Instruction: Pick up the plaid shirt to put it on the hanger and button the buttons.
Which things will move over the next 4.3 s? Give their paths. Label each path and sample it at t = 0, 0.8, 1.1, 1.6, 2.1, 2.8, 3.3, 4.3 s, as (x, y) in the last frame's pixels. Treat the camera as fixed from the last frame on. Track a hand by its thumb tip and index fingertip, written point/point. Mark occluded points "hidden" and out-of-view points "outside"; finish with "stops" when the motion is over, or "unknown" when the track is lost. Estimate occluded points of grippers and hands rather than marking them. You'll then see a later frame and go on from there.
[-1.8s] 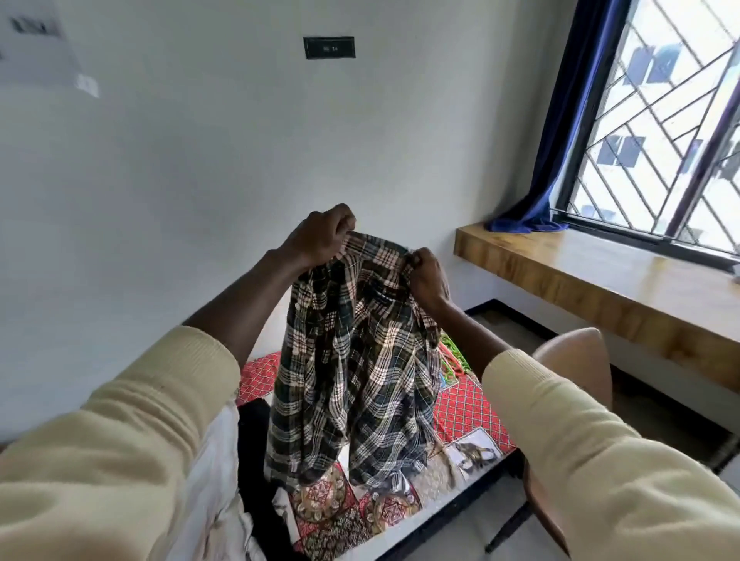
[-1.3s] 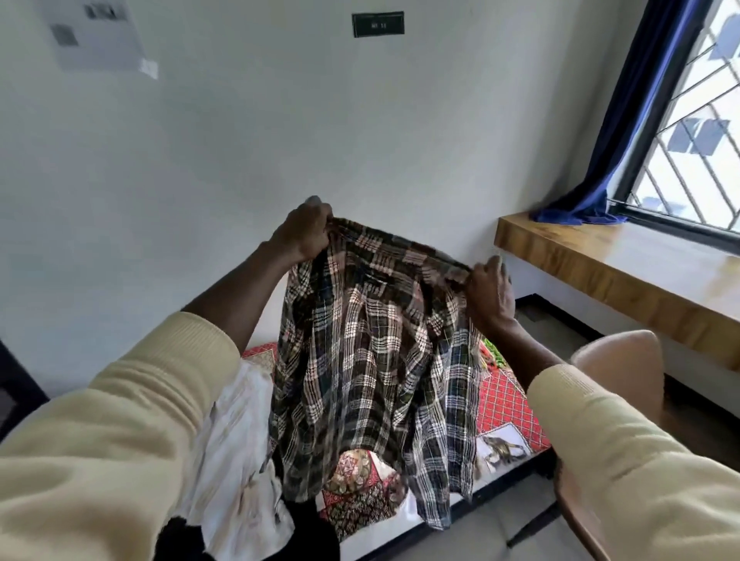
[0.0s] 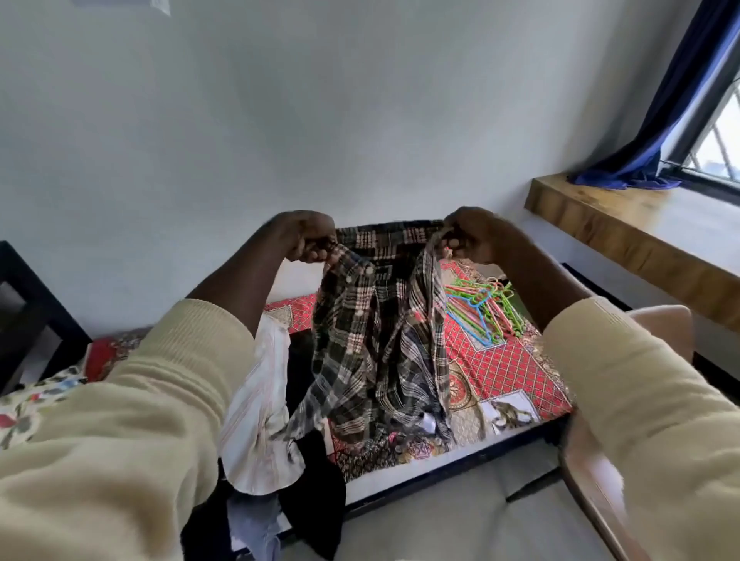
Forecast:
plaid shirt: (382, 335) (407, 377) (399, 387) (393, 386) (395, 410) (400, 415) (392, 428) (392, 428)
blue plastic hanger: (474, 318) (474, 318) (474, 318) (474, 318) (474, 318) (474, 318) (462, 309) (389, 334)
left hand: (325, 242)/(332, 258) (375, 315)/(372, 310) (365, 324)/(355, 336) (363, 281)/(361, 285) (375, 319)/(378, 310) (425, 304)/(429, 296) (460, 321)/(459, 313) (385, 318)/(380, 317)
right hand: (448, 229)/(440, 238) (454, 299)/(471, 310) (482, 326)/(481, 333) (444, 279)/(449, 281) (421, 314)/(420, 310) (468, 311)/(466, 311) (485, 325)/(486, 322) (413, 332)/(411, 337)

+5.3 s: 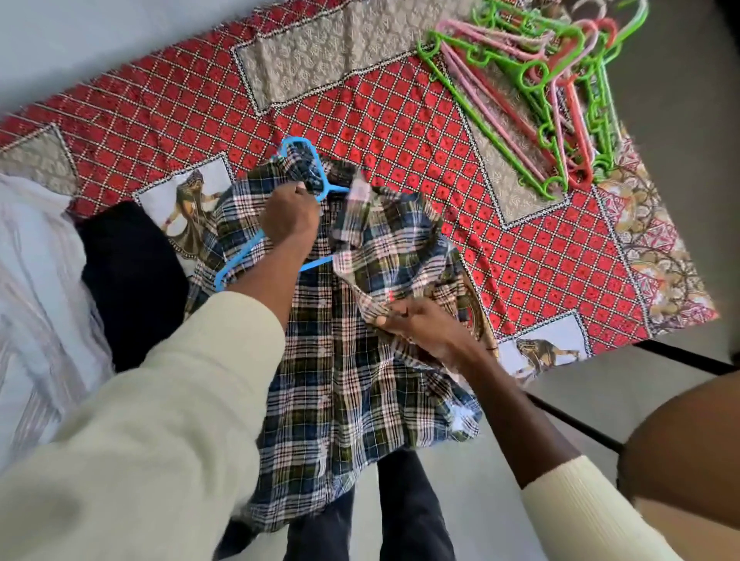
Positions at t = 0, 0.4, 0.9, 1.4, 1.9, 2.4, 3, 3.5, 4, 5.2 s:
plaid shirt: (341, 341) (343, 331) (352, 334) (341, 326) (345, 324) (344, 295) (334, 302) (326, 294) stops
blue plastic hanger: (314, 226) (341, 218) (344, 205) (350, 197) (338, 177) (343, 190) stops
left hand: (299, 185)/(303, 196) (339, 174)/(335, 176) (320, 173)/(296, 178) (213, 171)/(204, 147) (337, 236)/(335, 214) (332, 383)/(316, 394) (324, 456)/(303, 447) (303, 474)/(297, 461) (289, 488)/(274, 482) (317, 493)/(293, 482)
right hand: (382, 319)/(378, 330) (401, 274)/(392, 274) (368, 162)/(371, 165) (383, 172)/(388, 154) (354, 159)/(377, 148) (416, 379)/(429, 349) (456, 414)/(459, 397) (360, 501)/(380, 468) (392, 437)/(396, 429) (329, 458)/(327, 414)

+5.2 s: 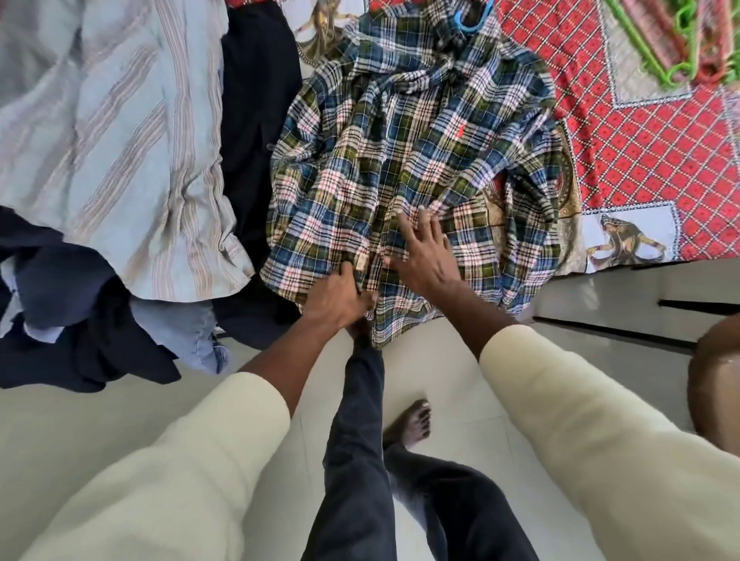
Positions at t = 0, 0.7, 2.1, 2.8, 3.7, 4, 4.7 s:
plaid shirt: (402, 174) (410, 168) (420, 149) stops
left hand: (368, 291)/(346, 277) (403, 161)/(406, 167) (439, 55)/(435, 61) (452, 75)/(450, 78) (450, 65)/(454, 65) (442, 64)/(444, 70) (453, 66)/(454, 63)
right hand: (390, 258)/(400, 215) (427, 207)/(422, 176) (457, 82)/(465, 86) (466, 72)/(472, 69) (458, 58)/(459, 62) (455, 83)/(460, 71) (462, 77)/(462, 67)

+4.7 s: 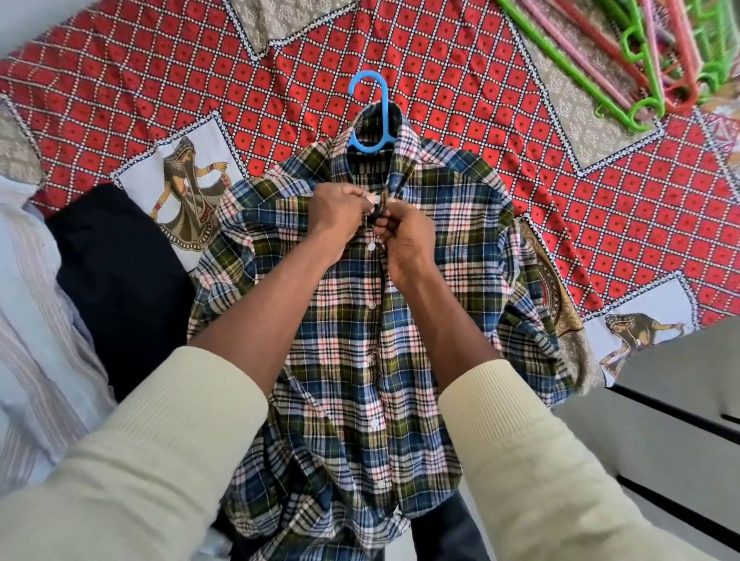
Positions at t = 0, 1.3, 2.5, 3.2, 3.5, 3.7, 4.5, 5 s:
left hand: (372, 202)/(372, 197) (350, 186)/(349, 198) (342, 228)/(344, 210) (350, 227)/(347, 218) (350, 229)/(352, 225) (357, 240)/(361, 239) (365, 233)/(363, 229) (362, 236)/(365, 238)
right hand: (388, 214)/(384, 209) (372, 193)/(369, 204) (375, 242)/(378, 241) (386, 242)/(377, 239) (376, 243)/(372, 239) (376, 244)/(368, 234) (379, 235)/(376, 239) (380, 239)/(371, 243)

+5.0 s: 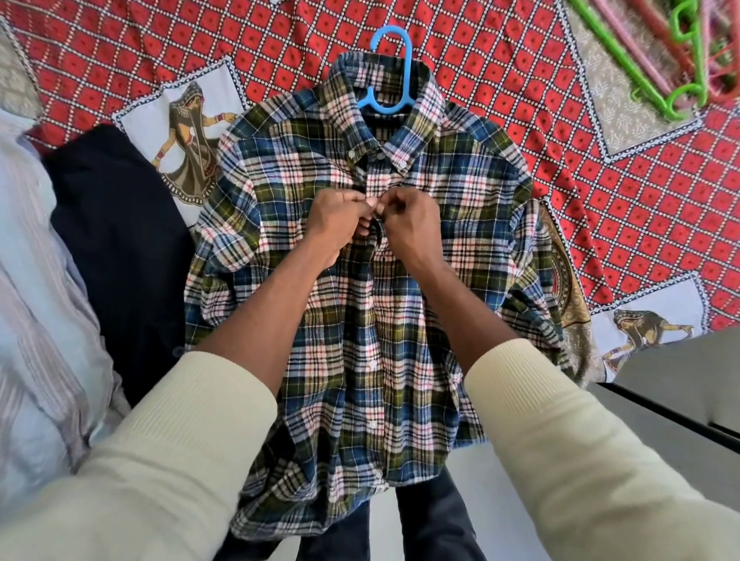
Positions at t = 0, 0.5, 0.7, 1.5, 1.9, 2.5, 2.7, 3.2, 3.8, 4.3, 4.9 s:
left hand: (373, 206)/(376, 207) (350, 174)/(354, 169) (353, 242)/(357, 239) (348, 263)/(348, 239) (372, 242)/(366, 244) (370, 254)/(372, 258) (371, 253)/(372, 257) (364, 258)/(365, 256) (370, 256)/(365, 255) (363, 243)/(362, 245) (290, 341)/(301, 329)
right hand: (392, 210)/(381, 214) (415, 192)/(407, 188) (376, 260)/(383, 255) (389, 256)/(388, 256) (386, 258)/(384, 262) (376, 261)/(376, 257) (378, 262)/(376, 256) (379, 259)/(376, 260) (377, 259)/(374, 260) (393, 249)/(384, 250) (415, 336)/(410, 324)

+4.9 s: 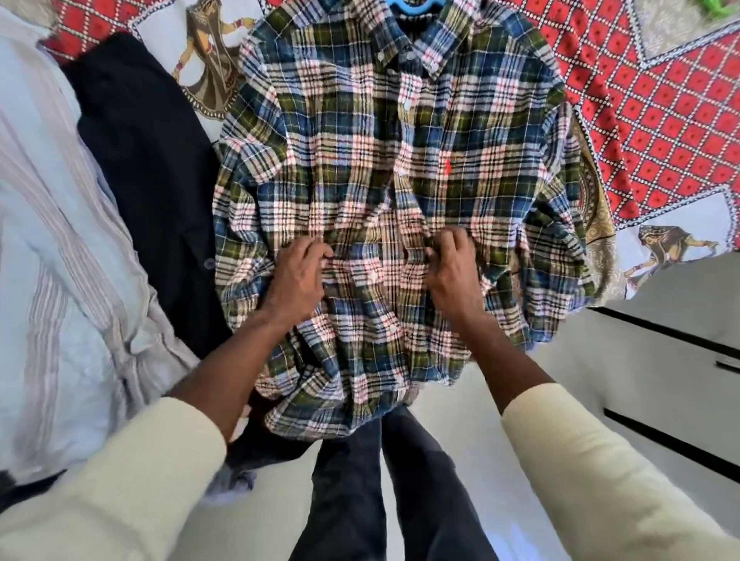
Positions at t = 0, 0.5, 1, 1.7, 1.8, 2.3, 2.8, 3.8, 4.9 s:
plaid shirt: (391, 202) (392, 211) (389, 209) (388, 213) (386, 213) (388, 213) (386, 212) (387, 215) (385, 218)
left hand: (314, 262)/(324, 250) (371, 228)/(364, 219) (377, 235)/(378, 236) (373, 241)/(373, 240) (377, 240)/(377, 238) (380, 241)/(376, 237) (380, 237)/(373, 240) (336, 271)/(342, 271) (368, 297)/(371, 297)
right hand: (437, 255)/(433, 243) (405, 234)/(413, 222) (413, 232)/(402, 217) (393, 242)/(392, 237) (390, 242)/(386, 237) (393, 241)/(385, 240) (387, 241)/(381, 246) (371, 287)/(394, 268) (388, 300)/(382, 299)

